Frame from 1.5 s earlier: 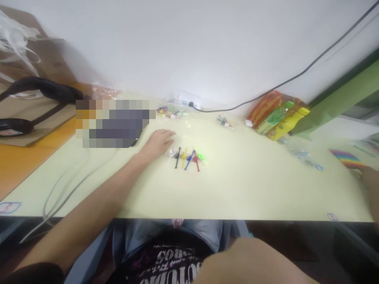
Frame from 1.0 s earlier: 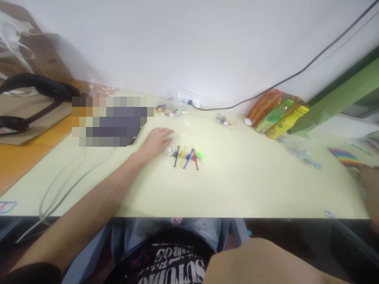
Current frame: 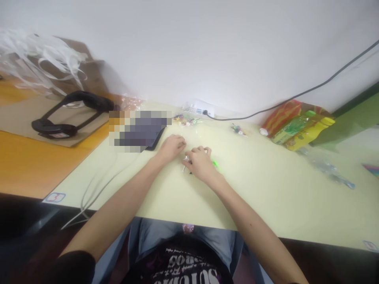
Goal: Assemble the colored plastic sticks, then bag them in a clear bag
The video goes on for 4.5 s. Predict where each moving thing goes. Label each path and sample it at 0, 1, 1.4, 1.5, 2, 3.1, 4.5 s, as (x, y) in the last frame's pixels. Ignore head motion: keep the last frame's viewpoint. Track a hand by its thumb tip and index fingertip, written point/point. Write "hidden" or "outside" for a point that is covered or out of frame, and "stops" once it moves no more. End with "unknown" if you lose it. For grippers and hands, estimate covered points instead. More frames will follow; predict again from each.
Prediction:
white plastic stick: (190, 158) (204, 156) (210, 149) (208, 148) hidden hidden (202, 151)
clear plastic bag: (192, 140) (192, 140) (199, 146) (198, 146) (199, 149) (201, 151) (202, 151)
left hand: (185, 145)/(187, 146) (188, 152)/(199, 149) (189, 152)/(196, 151) (189, 152)/(196, 152) (197, 155)/(194, 154) (192, 151)/(193, 153) (192, 152)/(194, 154)
right hand: (184, 161)/(187, 159) (202, 158)/(203, 154) (207, 151)/(209, 147) (205, 150)/(206, 146) (211, 158)/(200, 154) (204, 159)/(203, 159) (211, 152)/(206, 154)

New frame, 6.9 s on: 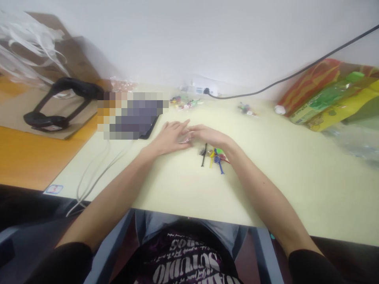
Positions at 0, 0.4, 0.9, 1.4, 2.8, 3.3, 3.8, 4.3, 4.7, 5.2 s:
black plastic stick: (204, 154) (204, 154) (203, 156) (204, 139) (182, 141) (178, 142) stops
yellow plastic stick: (212, 156) (212, 156) (212, 156) (212, 156) (212, 156) (212, 156) (203, 162) (197, 157) (203, 149) (211, 130)
right hand: (189, 138)/(183, 138) (192, 131)/(192, 135) (201, 157)/(207, 152) (210, 149)/(211, 142) (194, 141)/(189, 141) (208, 153)/(213, 147) (207, 163)/(207, 154) (196, 156)/(198, 150) (208, 156)/(211, 153) (215, 142)/(216, 137)

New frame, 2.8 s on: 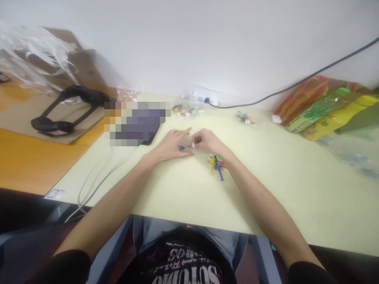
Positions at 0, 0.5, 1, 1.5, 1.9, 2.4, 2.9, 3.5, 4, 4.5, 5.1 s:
yellow plastic stick: (211, 162) (211, 162) (205, 168) (199, 164) (206, 156) (213, 139) (207, 142) (190, 142) (183, 145) stops
right hand: (195, 148)/(191, 148) (209, 160)/(214, 154) (208, 169)/(208, 161) (197, 162)/(199, 157) (209, 163)/(212, 160) (216, 149)/(217, 144) (210, 150)/(210, 146) (200, 143)/(197, 145) (194, 145)/(191, 148) (193, 148)/(187, 147) (213, 141)/(217, 145)

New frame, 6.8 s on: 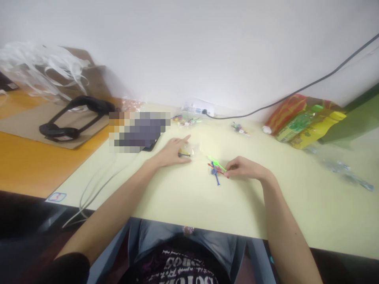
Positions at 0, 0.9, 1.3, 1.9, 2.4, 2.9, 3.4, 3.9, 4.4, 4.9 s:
green plastic stick: (216, 164) (218, 160) (219, 159) (219, 160) (219, 159) (206, 152) (184, 150) stops
right hand: (224, 175)/(227, 179) (230, 160)/(234, 166) (230, 157)/(227, 156) (228, 156)/(223, 156) (229, 156)/(226, 157) (216, 152)/(215, 154) (208, 152)/(205, 152) (219, 173)/(222, 174) (218, 169)/(224, 174) (226, 166)/(225, 168)

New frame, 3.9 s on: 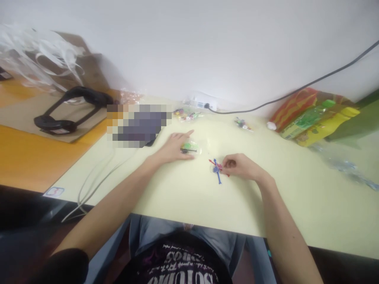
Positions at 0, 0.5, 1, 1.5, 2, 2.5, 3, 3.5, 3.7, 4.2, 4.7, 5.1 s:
red plastic stick: (220, 167) (216, 164) (216, 163) (220, 157) (230, 149) (223, 141) (194, 146) (190, 146) (190, 146) (190, 146) (190, 146) (193, 152)
blue plastic stick: (216, 170) (216, 170) (216, 170) (216, 170) (216, 170) (216, 170) (216, 170) (216, 170) (209, 153) (213, 152) (212, 142) (197, 147)
right hand: (221, 171)/(224, 171) (220, 166)/(226, 171) (228, 163)/(227, 164) (231, 156)/(229, 159) (246, 143)/(240, 142) (238, 138)/(239, 139) (207, 143)/(206, 146) (214, 149)/(214, 151) (208, 163)/(206, 161) (210, 162)/(210, 159) (226, 143)/(225, 143) (210, 147)/(209, 149)

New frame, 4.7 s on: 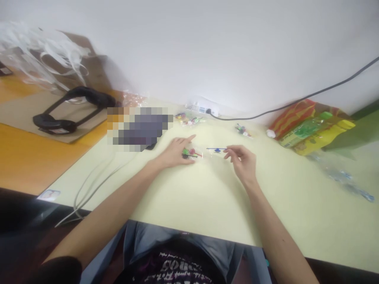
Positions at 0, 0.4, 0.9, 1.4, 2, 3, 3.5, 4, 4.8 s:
black plastic stick: (187, 156) (189, 161) (195, 167) (202, 179) (206, 160) (205, 166) (206, 167) (213, 164) hidden
yellow plastic stick: hidden hidden hidden (193, 173) (198, 161) (198, 172) (199, 174) (205, 168) hidden
green plastic stick: (185, 152) (187, 156) (194, 161) (201, 171) (206, 159) (205, 168) (206, 168) (210, 164) hidden
red plastic stick: (192, 151) (195, 157) (202, 161) (206, 169) (202, 151) (199, 160) (200, 161) (206, 158) hidden
blue plastic stick: (217, 150) (202, 154) (198, 160) (193, 167) (193, 155) (193, 167) (194, 168) (200, 162) hidden
clear plastic bag: (196, 153) (197, 158) (202, 162) (202, 173) (203, 156) (201, 163) (203, 165) (207, 161) (243, 140)
left hand: (194, 161)/(196, 135) (195, 167)/(200, 140) (202, 176)/(208, 147) (205, 161)/(203, 163) (199, 145)/(194, 146) (195, 144)/(195, 142) (198, 148)/(193, 152) (193, 146)/(188, 139) (190, 141)/(194, 134)
right hand: (229, 149)/(227, 149) (212, 153)/(210, 154) (205, 160)/(200, 156) (211, 162)/(212, 162) (217, 149)/(215, 149) (220, 152)/(218, 148) (218, 151)/(217, 153) (223, 152)/(224, 153) (250, 144)/(254, 142)

